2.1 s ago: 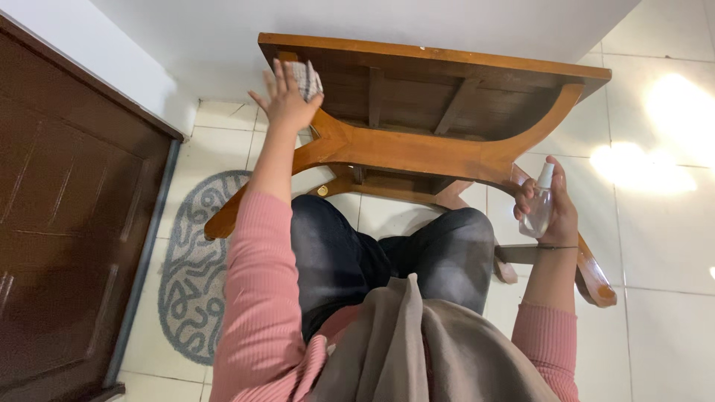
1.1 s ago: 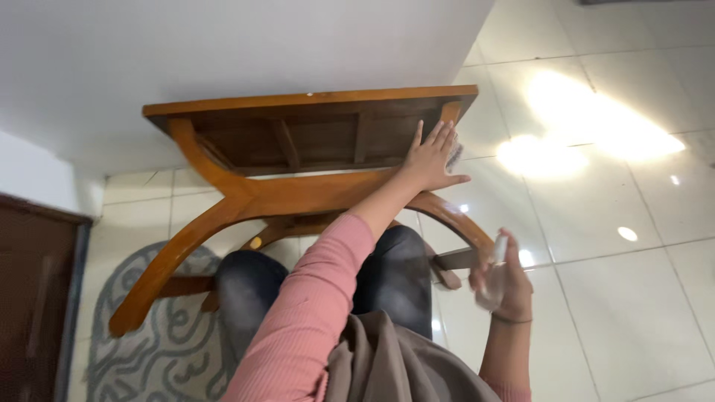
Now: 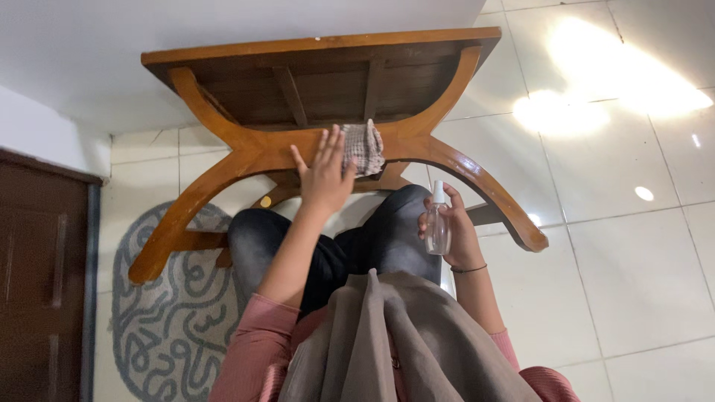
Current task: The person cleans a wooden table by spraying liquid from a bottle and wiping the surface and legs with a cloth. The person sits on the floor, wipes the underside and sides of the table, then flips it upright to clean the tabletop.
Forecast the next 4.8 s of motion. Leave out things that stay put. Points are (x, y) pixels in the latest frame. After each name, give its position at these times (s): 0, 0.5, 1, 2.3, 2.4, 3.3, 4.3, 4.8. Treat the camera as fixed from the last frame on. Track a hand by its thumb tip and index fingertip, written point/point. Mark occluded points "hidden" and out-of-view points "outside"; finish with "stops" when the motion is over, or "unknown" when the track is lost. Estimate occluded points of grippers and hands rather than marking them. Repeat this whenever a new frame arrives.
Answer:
checkered cloth: (360, 148) (246, 151) (351, 146) (182, 195) (217, 173) (183, 195) (196, 183) (296, 159)
clear spray bottle: (438, 223) (436, 222) (434, 232) (392, 212) (390, 211) (387, 214) (398, 209) (391, 203)
left hand: (355, 158)/(339, 131) (252, 161)/(223, 144) (359, 157)/(331, 128) (231, 174)/(182, 163) (276, 169)/(237, 149) (208, 190)/(170, 181) (221, 181)/(186, 167) (337, 174)/(298, 140)
right hand: (443, 209)/(440, 186) (435, 206)/(445, 192) (434, 215)/(438, 203) (392, 194)/(396, 182) (390, 192)/(396, 179) (386, 195)/(391, 182) (395, 191)/(403, 176) (385, 186)/(389, 158)

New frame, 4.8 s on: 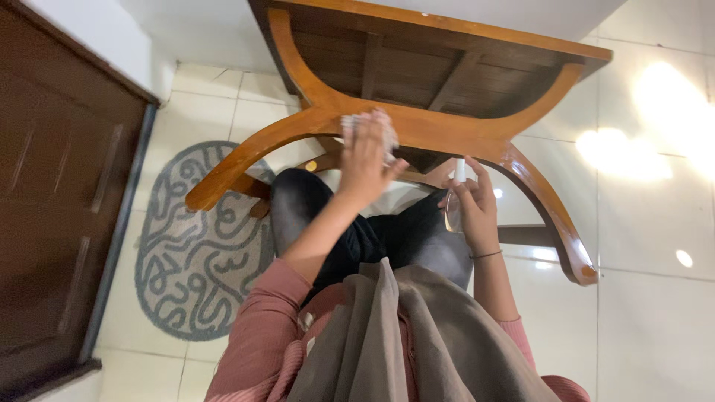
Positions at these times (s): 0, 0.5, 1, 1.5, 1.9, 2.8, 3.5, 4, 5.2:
checkered cloth: (371, 135) (302, 136) (297, 134) (399, 147) (278, 147) (442, 122) (372, 107) (346, 117) (402, 147)
clear spray bottle: (456, 202) (466, 196) (460, 193) (466, 195) (502, 171) (515, 171) (542, 178) (540, 178) (532, 180)
left hand: (407, 160)/(378, 117) (319, 148)/(291, 119) (329, 140)/(294, 116) (419, 167)/(407, 131) (308, 156)/(279, 130) (470, 137)/(442, 95) (404, 117)/(369, 87) (372, 128)/(343, 98) (421, 174)/(400, 127)
right hand: (456, 183)/(466, 158) (462, 181)/(472, 172) (458, 180)/(469, 168) (464, 182)/(474, 168) (499, 158)/(512, 146) (524, 155)/(537, 140) (567, 161)/(562, 145) (565, 161)/(559, 142) (558, 163)/(551, 144)

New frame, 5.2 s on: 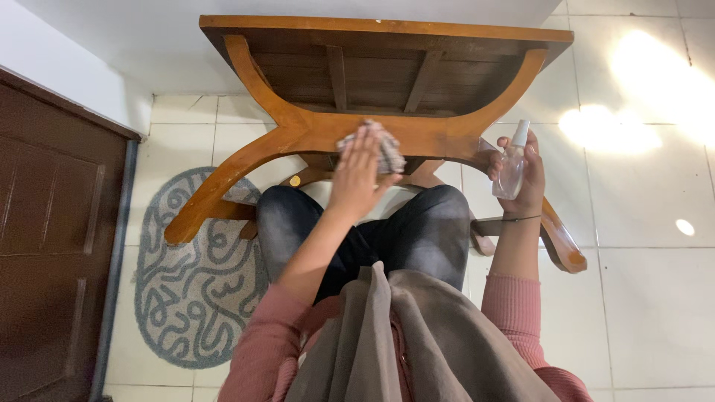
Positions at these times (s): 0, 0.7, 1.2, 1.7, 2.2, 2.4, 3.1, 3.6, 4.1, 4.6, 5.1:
checkered cloth: (378, 150) (353, 145) (422, 152) (361, 120) (319, 104) (407, 148) (441, 153) (417, 122) (387, 122) (331, 125) (338, 138)
left hand: (399, 174)/(374, 130) (380, 174)/(348, 134) (442, 191)/(419, 139) (402, 140)/(357, 101) (360, 118)/(313, 89) (431, 190)/(405, 132) (466, 194)/(445, 142) (443, 148)/(414, 101) (418, 141)/(385, 102) (369, 134)/(329, 106) (374, 156)/(334, 119)

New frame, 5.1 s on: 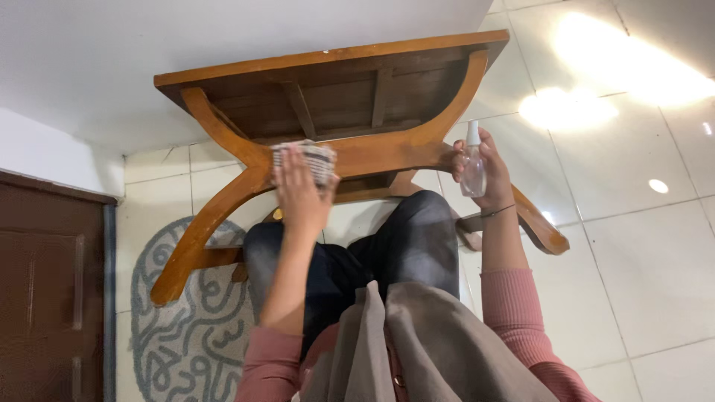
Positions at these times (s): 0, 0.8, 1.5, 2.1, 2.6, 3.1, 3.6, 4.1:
checkered cloth: (307, 164) (323, 144) (391, 166) (375, 160) (260, 148) (319, 170) (380, 168) (345, 145)
left hand: (344, 176)/(300, 147) (368, 163)/(313, 130) (419, 201)/(384, 150) (402, 184)/(365, 140) (298, 147)/(249, 138) (345, 183)/(311, 155) (401, 195)/(376, 156) (375, 159)/(336, 130)

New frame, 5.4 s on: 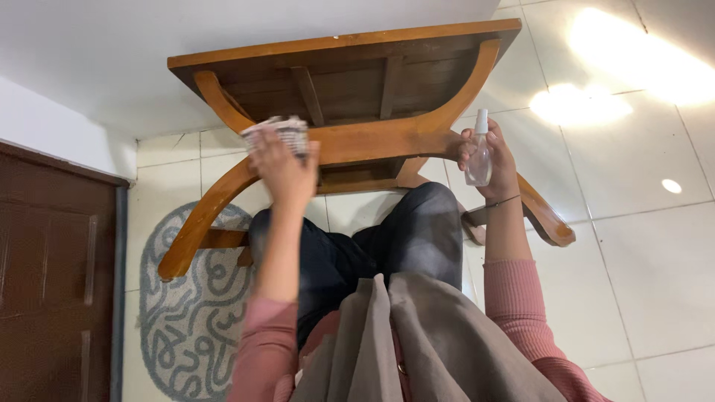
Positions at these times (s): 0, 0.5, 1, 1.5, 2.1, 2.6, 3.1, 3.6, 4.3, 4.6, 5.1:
checkered cloth: (278, 137) (300, 157) (385, 155) (197, 217) (385, 150) (182, 225) (394, 140) (215, 191) (280, 146) (436, 150) (234, 167)
clear spray bottle: (478, 155) (477, 155) (478, 156) (477, 154) (479, 150) (480, 149) (475, 150) (393, 147) (445, 140) (539, 171) (545, 171)
left hand: (313, 142)/(268, 128) (328, 169)/(292, 146) (413, 189)/(384, 146) (228, 207)/(181, 208) (413, 192)/(386, 145) (213, 220)/(165, 221) (419, 174)/(388, 128) (239, 194)/(200, 183) (325, 151)/(272, 132) (463, 196)/(438, 145) (259, 169)/(221, 154)
right hand: (490, 133)/(480, 119) (490, 132)/(480, 116) (490, 133)/(481, 118) (489, 132)/(480, 115) (492, 128)/(481, 113) (490, 130)/(482, 121) (485, 130)/(487, 97) (385, 132)/(386, 99) (441, 127)/(447, 105) (562, 141)/(565, 126) (569, 140)/(573, 123)

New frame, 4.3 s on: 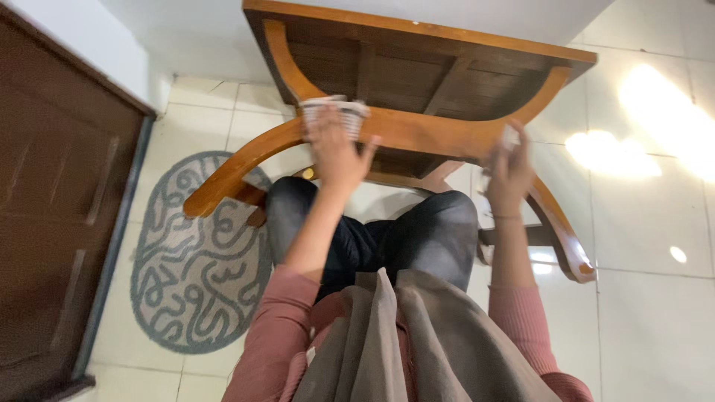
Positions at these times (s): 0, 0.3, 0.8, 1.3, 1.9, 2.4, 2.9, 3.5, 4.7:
checkered cloth: (335, 119) (488, 164) (286, 128) (497, 171) (363, 106) (504, 148) (328, 89) (309, 83) (499, 154)
clear spray bottle: (499, 156) (581, 210) (586, 212) (581, 209) (584, 208) (591, 215) (591, 213) (591, 211) (596, 207)
left hand: (378, 136)/(331, 104) (503, 216)/(491, 160) (310, 137)/(275, 112) (510, 208)/(505, 158) (394, 121)/(365, 93) (519, 183)/(506, 134) (354, 106)/(321, 74) (337, 98)/(298, 76) (526, 196)/(521, 147)
right hand: (500, 143)/(511, 123) (614, 187)/(619, 174) (621, 188)/(627, 173) (616, 187)/(623, 172) (619, 186)/(625, 171) (625, 194)/(628, 177) (623, 192)/(628, 178) (625, 188)/(629, 173) (632, 188)/(632, 172)

